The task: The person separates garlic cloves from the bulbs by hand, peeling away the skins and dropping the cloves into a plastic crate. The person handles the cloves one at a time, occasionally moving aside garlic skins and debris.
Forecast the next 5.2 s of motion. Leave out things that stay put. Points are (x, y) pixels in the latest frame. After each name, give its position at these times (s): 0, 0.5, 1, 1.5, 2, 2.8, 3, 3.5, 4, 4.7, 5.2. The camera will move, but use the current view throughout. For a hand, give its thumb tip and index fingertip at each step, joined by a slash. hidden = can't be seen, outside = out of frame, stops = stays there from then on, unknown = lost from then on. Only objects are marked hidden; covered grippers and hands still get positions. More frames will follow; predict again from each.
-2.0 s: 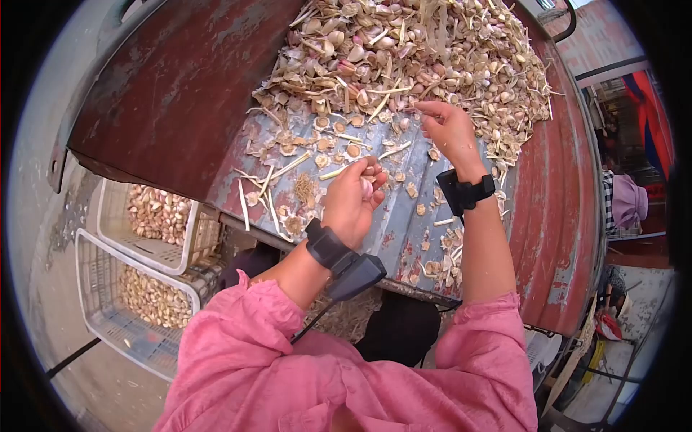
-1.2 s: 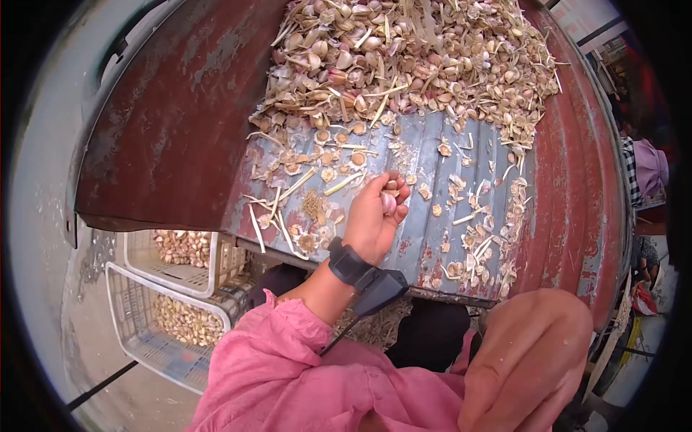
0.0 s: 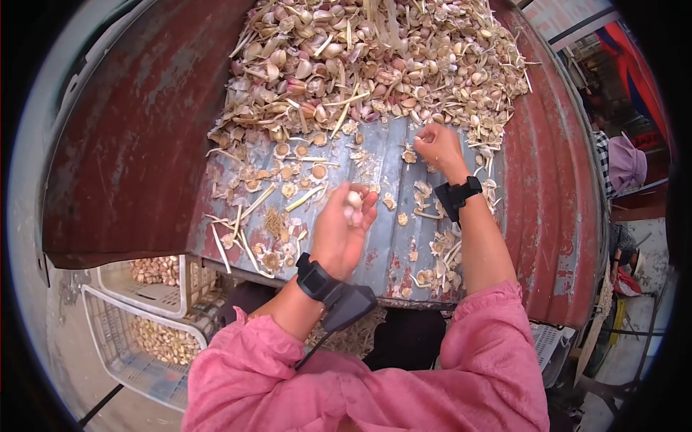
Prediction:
handful of garlic cloves: (354, 213) (353, 215) (387, 218) (405, 234) (455, 394) (389, 247) (368, 265) hidden hidden hidden hidden
pale garlic clove: hidden (412, 115) (394, 187) (413, 210) (403, 211) (384, 215) (365, 234) hidden hidden hidden hidden
tan garlic clove: hidden hidden hidden hidden (434, 120) (451, 222) (383, 272) hidden hidden hidden hidden
pinkish garlic clove: hidden hidden hidden hidden hidden hidden hidden hidden hidden (417, 176) (410, 200)
left hand: (345, 188)/(359, 192) (345, 187)/(353, 189) (385, 193)/(395, 184) (410, 214)/(421, 215) outside (371, 218)/(395, 219) (352, 234)/(378, 234) (104, 279)/(130, 265) (357, 200)/(375, 200) (375, 197)/(387, 192) (410, 211)/(411, 190)
right hand: (419, 144)/(421, 141) (412, 114)/(420, 108) (398, 186)/(402, 175) (426, 191)/(418, 181) (436, 124)/(436, 115) (447, 225)/(450, 203) (382, 283)/(387, 258) (420, 309)/(421, 297) (410, 142)/(406, 137) (430, 172)/(419, 165) (423, 204)/(410, 202)

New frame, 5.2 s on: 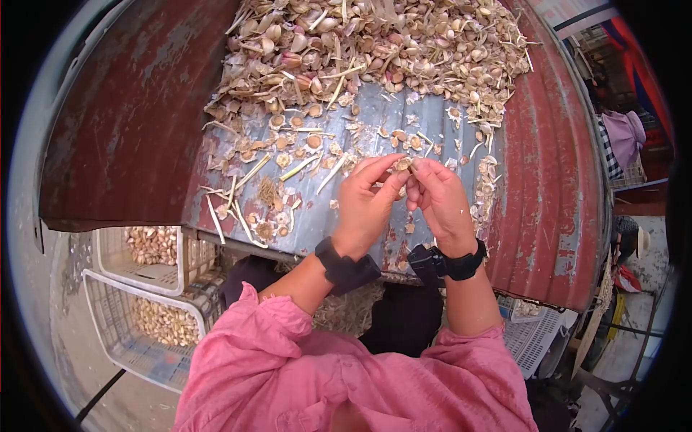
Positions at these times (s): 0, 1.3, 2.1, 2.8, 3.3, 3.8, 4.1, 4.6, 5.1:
pinkish garlic clove: (403, 165) (352, 177) (343, 172) hidden hidden hidden hidden hidden hidden
beige garlic clove: hidden hidden (382, 87) (387, 155) (382, 159) (370, 147) (363, 149) (439, 362) hidden
small tan garlic clove: hidden hidden hidden hidden (414, 161) (449, 185) (477, 208) (539, 263) (500, 281)
left hand: (404, 177)/(405, 156) (352, 158)/(364, 154) (339, 149)/(351, 146) (380, 158)/(384, 151) (382, 154)/(395, 158) (357, 144)/(379, 140) (353, 142)/(376, 137) (412, 370)/(448, 356) unknown
right hand: (417, 170)/(404, 168) (419, 142)/(415, 135) (386, 91)/(389, 84) (393, 162)/(387, 145) (418, 169)/(403, 159) outside outside (532, 271)/(533, 258) (502, 285)/(501, 271)

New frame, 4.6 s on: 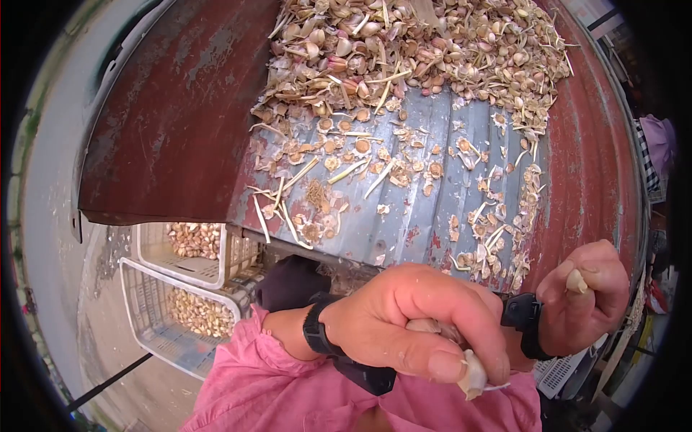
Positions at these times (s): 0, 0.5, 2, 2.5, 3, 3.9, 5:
beige garlic clove: (471, 375) hidden (370, 313) hidden hidden hidden hidden
small tan garlic clove: (576, 282) (538, 296) hidden hidden hidden hidden hidden
white garlic clove: hidden hidden hidden hidden (476, 158) (458, 185) (456, 203)
right hand: (569, 289)/(571, 276) (540, 301)/(540, 286) (385, 332)/(382, 313) (375, 90)/(378, 71) (480, 164)/(479, 152) (464, 194)/(459, 177) (469, 206)/(471, 216)

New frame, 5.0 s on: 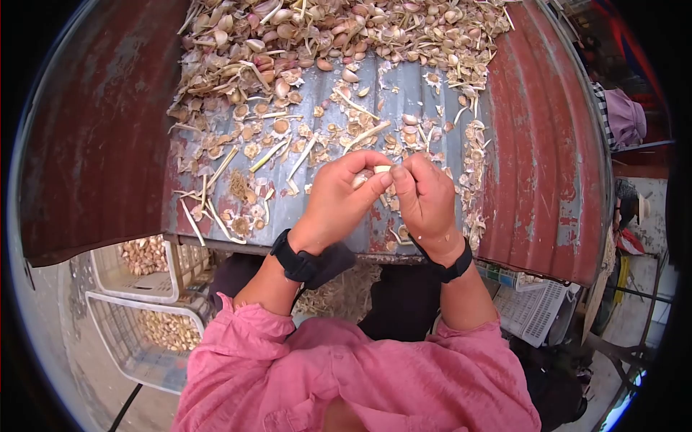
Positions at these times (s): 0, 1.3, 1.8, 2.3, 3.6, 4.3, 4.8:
white garlic clove: (383, 170) (355, 184) (338, 182) (318, 167) (335, 172) (323, 160) hidden
brownish garlic clove: hidden (407, 137) (350, 181) (332, 171) (346, 181) (336, 171) hidden
plump pale garlic clove: (349, 76) (349, 76) (349, 76) (345, 70) hidden (324, 182) (337, 186)
left hand: (392, 178)/(392, 168) (343, 156)/(359, 157) (333, 151)/(342, 159) (311, 148)/(326, 149) (328, 151)/(347, 146) (307, 146)/(330, 141) (324, 155)/(338, 145)
right hand: (397, 171)/(403, 182) (412, 142)/(404, 124) (369, 90)/(364, 82) (350, 72)/(351, 65) outside (348, 119)/(344, 105) (358, 125)/(357, 122)

